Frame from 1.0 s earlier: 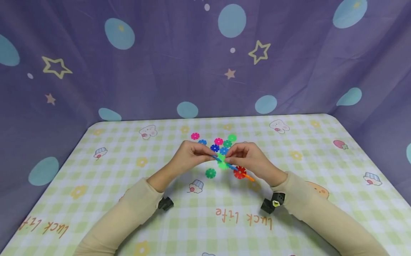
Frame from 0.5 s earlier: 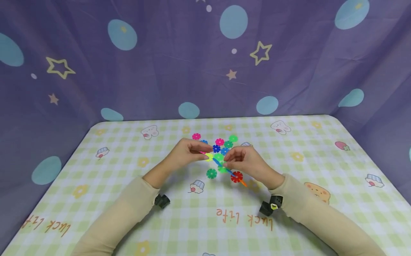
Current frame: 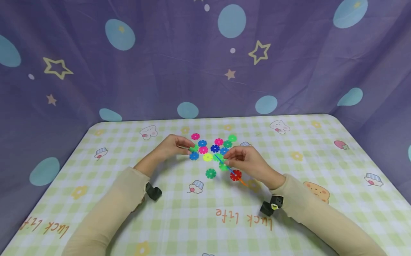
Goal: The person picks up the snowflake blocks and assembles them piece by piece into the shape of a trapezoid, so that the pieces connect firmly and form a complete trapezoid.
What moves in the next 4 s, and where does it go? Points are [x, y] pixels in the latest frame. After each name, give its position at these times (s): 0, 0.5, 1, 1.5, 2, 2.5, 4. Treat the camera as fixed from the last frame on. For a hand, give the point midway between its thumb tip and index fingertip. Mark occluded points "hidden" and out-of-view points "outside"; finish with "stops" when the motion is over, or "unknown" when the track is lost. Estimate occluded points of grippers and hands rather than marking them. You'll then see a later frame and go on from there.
light green snowflake block: [195, 148] [194, 148] [194, 148] [191, 149] [193, 146] [211, 145] [217, 156]
left hand: [188, 149] [188, 148] [188, 148] [186, 149] [189, 146] [206, 146] [208, 156]
right hand: [220, 162] [218, 162] [218, 163] [220, 159] [221, 154] [218, 149] [220, 156]

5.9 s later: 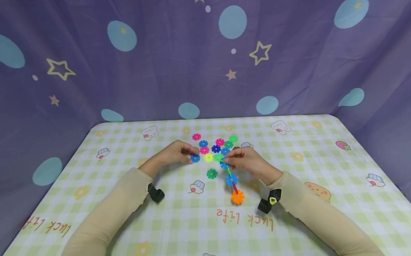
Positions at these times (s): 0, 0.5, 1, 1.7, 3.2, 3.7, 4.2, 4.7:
multicolored snowflake block chain: [231, 179] [232, 178] [231, 173] [233, 162] [239, 160] [236, 162] [235, 166] [238, 167]
light green snowflake block: [220, 158] [220, 157] [220, 155] [221, 149] [224, 151] [223, 150] hidden hidden
blue snowflake block: [195, 159] [191, 159] [193, 153] [207, 145] [217, 148] [215, 145] [218, 149] [224, 150]
left hand: [192, 158] [190, 159] [191, 153] [204, 145] [213, 150] [210, 146] [213, 149] [208, 161]
right hand: [220, 160] [220, 159] [222, 154] [222, 149] [226, 149] [225, 150] [218, 150] [223, 150]

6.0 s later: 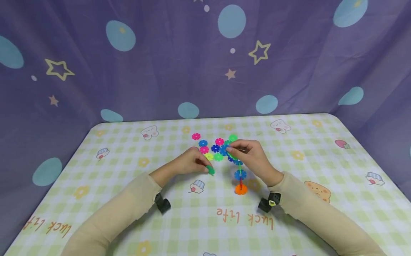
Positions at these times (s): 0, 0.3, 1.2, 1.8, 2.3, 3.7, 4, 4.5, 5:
dark green snowflake block: [210, 170] [212, 153] [216, 147] [215, 150] [214, 149] [217, 149] stops
left hand: [206, 169] [206, 153] [209, 147] [210, 148] [209, 148] [193, 138] [194, 138] [193, 136] [190, 138]

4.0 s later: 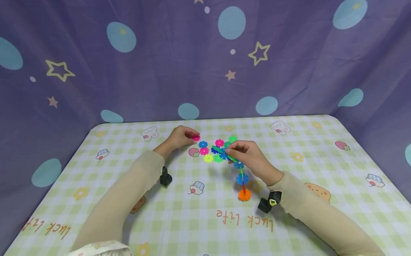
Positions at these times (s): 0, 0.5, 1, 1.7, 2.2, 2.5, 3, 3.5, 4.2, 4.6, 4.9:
dark green snowflake block: [217, 149] [218, 150] [217, 149] [225, 146] stops
pink snowflake block: [196, 138] [196, 138] [192, 140] [194, 137] [210, 141] [211, 143] [212, 143] stops
left hand: [194, 139] [193, 137] [190, 139] [188, 136] [204, 139] [207, 140] [209, 140] stops

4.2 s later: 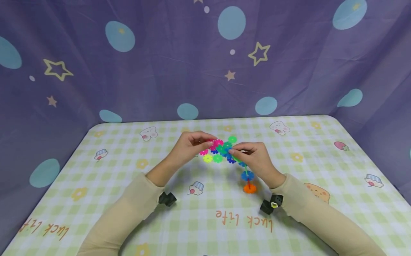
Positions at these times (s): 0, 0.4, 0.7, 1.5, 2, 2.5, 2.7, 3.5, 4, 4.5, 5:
multicolored snowflake block chain: [243, 164] [243, 163] [243, 163] [240, 167] [246, 164] [246, 169] [250, 170] [246, 173] [242, 174] [237, 172] [235, 172]
dark green snowflake block: [222, 149] [224, 149] [224, 148] [222, 149] hidden hidden hidden hidden [233, 150] stops
pink snowflake block: [214, 145] [214, 145] [215, 144] [215, 142] [221, 141] [221, 146] [225, 146] [225, 147] [229, 142] stops
blue snowflake block: [203, 145] [203, 145] [203, 145] [203, 145] [203, 145] [203, 145] [203, 145] [202, 144] [202, 139] [216, 147] [223, 150]
left hand: [210, 142] [211, 142] [211, 141] [212, 139] [215, 136] [206, 134] [199, 138] [198, 145] [199, 140] [212, 146] [218, 149]
right hand: [225, 151] [226, 149] [226, 149] [224, 152] [221, 143] [219, 145] [223, 146] [224, 147] [227, 142] stops

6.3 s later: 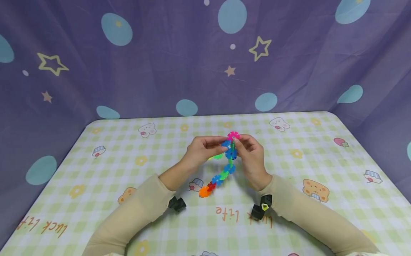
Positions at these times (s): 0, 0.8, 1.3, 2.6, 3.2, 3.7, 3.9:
multicolored snowflake block chain: [229, 169] [214, 162] [211, 165] [216, 173] stops
pink snowflake block: [233, 137] [235, 143] [232, 150] [240, 157] stops
blue snowflake block: [227, 144] [224, 147] [223, 154] [231, 160] stops
left hand: [222, 143] [223, 147] [222, 153] [199, 147] [199, 148] [199, 144] [205, 149]
right hand: [230, 138] [229, 146] [227, 153] [234, 160] stops

